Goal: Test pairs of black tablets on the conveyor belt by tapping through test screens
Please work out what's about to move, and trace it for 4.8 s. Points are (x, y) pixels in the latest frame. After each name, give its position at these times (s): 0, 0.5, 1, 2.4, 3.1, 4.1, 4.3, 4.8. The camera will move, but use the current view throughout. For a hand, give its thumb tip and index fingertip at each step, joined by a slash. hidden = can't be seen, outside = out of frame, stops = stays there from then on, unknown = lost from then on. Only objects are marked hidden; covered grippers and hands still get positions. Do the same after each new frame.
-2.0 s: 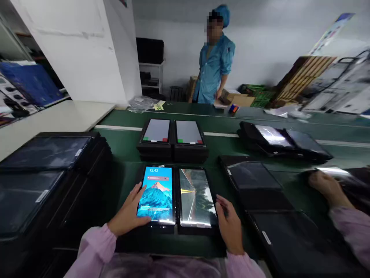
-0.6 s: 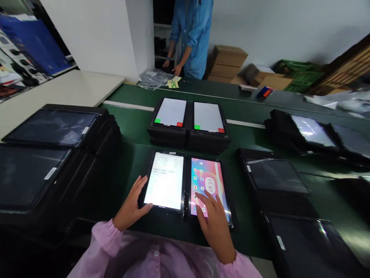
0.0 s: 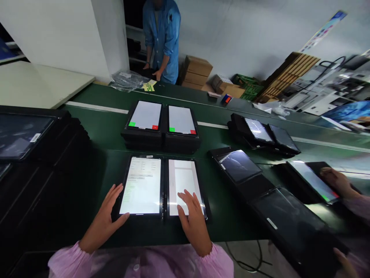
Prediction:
left hand: (127, 209)/(122, 187) (127, 209)/(123, 186) (127, 208)/(122, 186) (120, 203)/(122, 187) (126, 212)/(124, 189) (129, 202)/(124, 183) (127, 200)/(124, 183) (151, 223)/(146, 197)
right hand: (181, 207)/(179, 196) (197, 203)/(196, 193) (195, 204)/(194, 193) (200, 176)/(200, 169) (199, 211)/(204, 190) (196, 204)/(203, 190) (198, 202)/(203, 190) (175, 212)/(175, 196)

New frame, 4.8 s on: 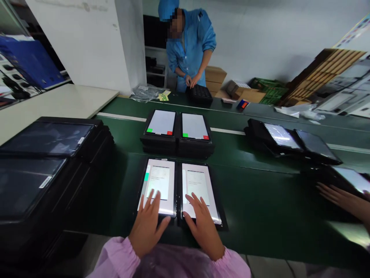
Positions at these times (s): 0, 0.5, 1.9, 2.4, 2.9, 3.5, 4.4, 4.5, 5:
left hand: (165, 218)/(161, 193) (165, 217)/(165, 195) (161, 207)/(163, 191) (141, 182)/(136, 171) unknown
right hand: (188, 211)/(188, 196) (208, 206)/(208, 196) (206, 207)/(207, 196) (225, 190)/(221, 185) (222, 200)/(219, 193) (215, 197)/(209, 189) (199, 210)/(193, 201) (196, 210)/(189, 201) (205, 200)/(200, 191)

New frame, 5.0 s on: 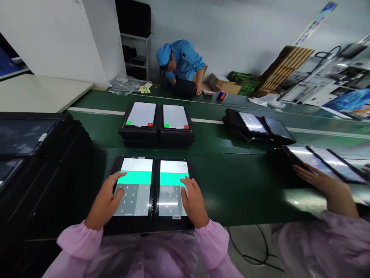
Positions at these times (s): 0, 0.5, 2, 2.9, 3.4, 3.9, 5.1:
left hand: (122, 187)/(125, 174) (117, 189)/(117, 177) (130, 198)/(136, 187) (130, 204)/(136, 191) (132, 203)/(136, 188) (129, 198)/(131, 187) (133, 183)/(137, 173)
right hand: (186, 188)/(181, 180) (196, 187)/(194, 179) (161, 195)/(155, 187) (157, 198)/(152, 189) (161, 190)/(158, 182) (164, 190)/(160, 182) (207, 185)/(206, 181)

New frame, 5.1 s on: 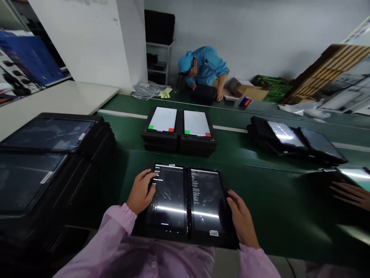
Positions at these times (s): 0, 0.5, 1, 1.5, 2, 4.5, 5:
black tray holding a pair of tablets: (188, 201) (188, 201) (188, 201) (188, 198) (187, 200) (184, 197) (184, 127)
left hand: (153, 184)/(158, 175) (148, 178)/(151, 170) (150, 180)/(152, 170) (151, 183)/(152, 172) (153, 167)/(153, 159) unknown
right hand: (230, 198)/(228, 192) (230, 199)/(227, 194) (230, 201)/(228, 195) (228, 202)/(228, 197) (220, 178)/(222, 174) (243, 215)/(231, 203) (237, 142)/(233, 133)

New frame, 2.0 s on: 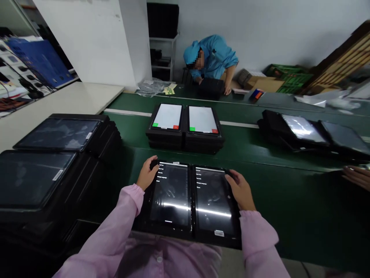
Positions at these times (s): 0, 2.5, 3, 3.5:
black tray holding a pair of tablets: (192, 198) (188, 194) (188, 124) (186, 108)
right hand: (227, 176)/(229, 172) (251, 215)/(238, 202) (246, 139)/(241, 129) (221, 119)/(215, 119)

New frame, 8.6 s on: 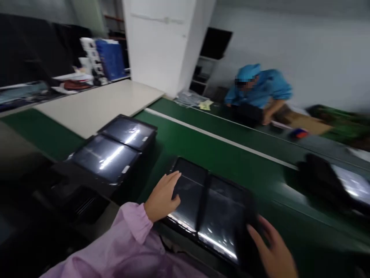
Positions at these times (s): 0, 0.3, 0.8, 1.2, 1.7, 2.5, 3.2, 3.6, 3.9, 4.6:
black tray holding a pair of tablets: (205, 207) (210, 204) (222, 197) stops
left hand: (179, 194)/(184, 173) (217, 172)/(219, 165) (217, 165)/(215, 160) (219, 163)/(215, 161) (215, 164)/(217, 161) (183, 207)/(190, 172) (173, 196)/(171, 173) (171, 180)/(168, 166) (169, 202)/(166, 180) (175, 193)/(168, 177)
right hand: (248, 218)/(254, 209) (243, 193)/(247, 191) (247, 190)/(256, 186) (250, 191)/(262, 186) (251, 192)/(259, 189) (238, 253)/(252, 229) (255, 249)/(263, 232) (261, 230)/(261, 221) (253, 251)/(259, 233) (247, 232)/(260, 232)

